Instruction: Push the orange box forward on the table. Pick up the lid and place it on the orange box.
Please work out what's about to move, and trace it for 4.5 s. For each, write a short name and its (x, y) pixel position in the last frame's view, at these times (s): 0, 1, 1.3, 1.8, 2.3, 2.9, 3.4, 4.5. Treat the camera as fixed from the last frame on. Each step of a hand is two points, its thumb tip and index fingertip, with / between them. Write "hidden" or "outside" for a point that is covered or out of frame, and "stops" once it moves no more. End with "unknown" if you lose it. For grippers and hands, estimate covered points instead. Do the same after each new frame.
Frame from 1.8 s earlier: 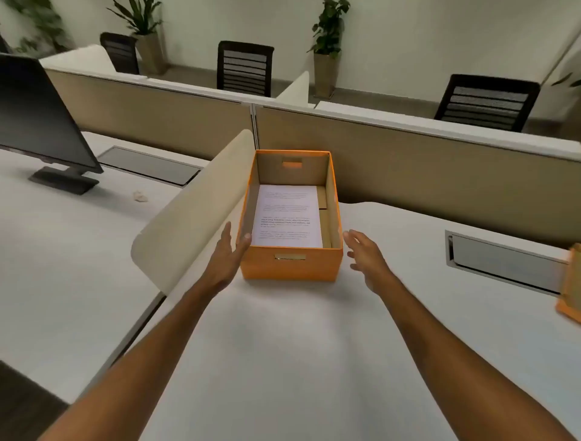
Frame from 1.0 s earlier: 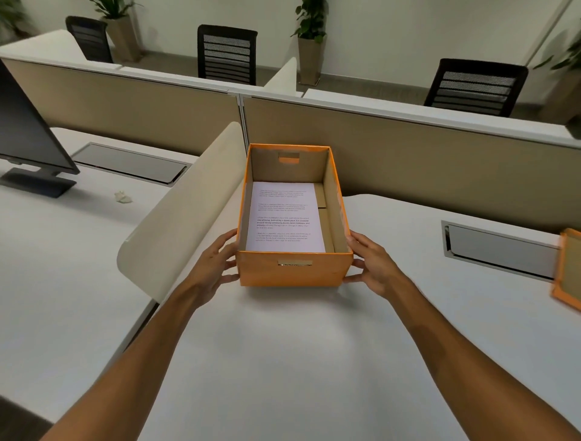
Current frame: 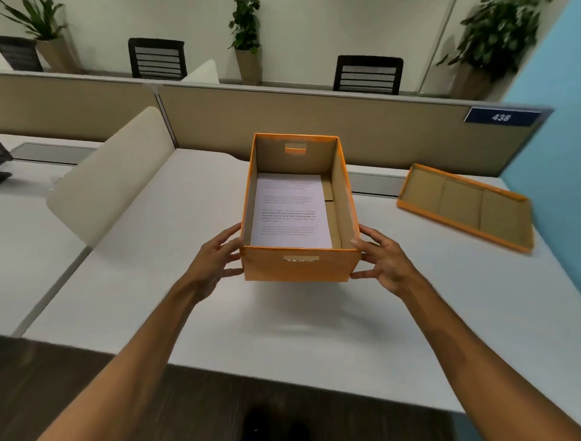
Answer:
orange cardboard box: (298, 215) (333, 272) (333, 271) (310, 260) stops
orange box lid: (466, 206) (466, 206) (466, 206) (466, 206) (466, 206) (466, 206) (436, 217) (443, 197)
left hand: (247, 234)/(245, 221) (273, 308)/(272, 289) (275, 309)/(272, 289) (333, 290)/(323, 264) (482, 271)/(469, 245) (460, 215)/(443, 198) (423, 201)/(403, 194) (440, 188)/(418, 168)
right hand: (351, 240)/(354, 225) (392, 323)/(393, 307) (394, 321)/(394, 307) (438, 319)/(437, 305) (534, 287)/(527, 276) (540, 243)/(546, 237) (527, 239)/(534, 240) (561, 250)/(564, 238)

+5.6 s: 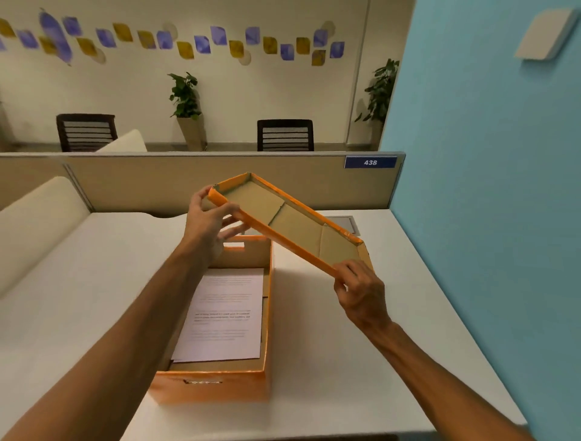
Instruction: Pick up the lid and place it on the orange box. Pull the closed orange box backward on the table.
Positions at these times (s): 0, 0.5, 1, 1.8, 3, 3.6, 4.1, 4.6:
orange box lid: (290, 225) (288, 171) (270, 198) (223, 284) (222, 299) (230, 306) (231, 313) (231, 304)
left hand: (239, 208)/(217, 187) (225, 227)/(216, 210) (197, 246)/(203, 241) (159, 311)/(161, 314) (156, 324)/(153, 307) (182, 245)/(188, 256) (187, 242)/(189, 255) (178, 253)/(182, 257)
right hand: (332, 280)/(338, 268) (311, 236)/(325, 236) (305, 240)/(328, 221) (271, 305)/(275, 297) (263, 322)/(271, 313) (265, 247)/(263, 255) (267, 240)/(269, 247) (266, 251)/(269, 258)

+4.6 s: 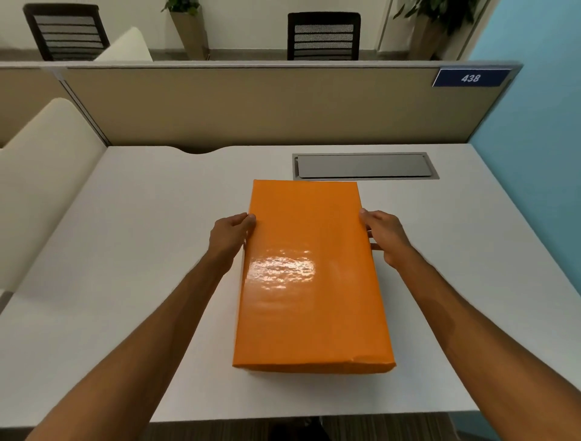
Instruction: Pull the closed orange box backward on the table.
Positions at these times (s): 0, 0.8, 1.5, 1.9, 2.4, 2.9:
orange cardboard box: (309, 371) (311, 374) (220, 321) (144, 273) (108, 232) (100, 224)
orange box lid: (310, 268) (310, 273) (204, 227) (132, 188) (100, 160) (94, 152)
left hand: (253, 213)/(253, 215) (254, 298)/(244, 273) (139, 258)/(136, 246) (72, 210)/(73, 204) (48, 176)/(50, 175) (43, 164)/(44, 164)
right hand: (362, 209)/(360, 216) (369, 295)/(373, 271) (262, 238)/(273, 220) (182, 199)/(201, 190) (138, 169)/(160, 164) (132, 161)/(154, 156)

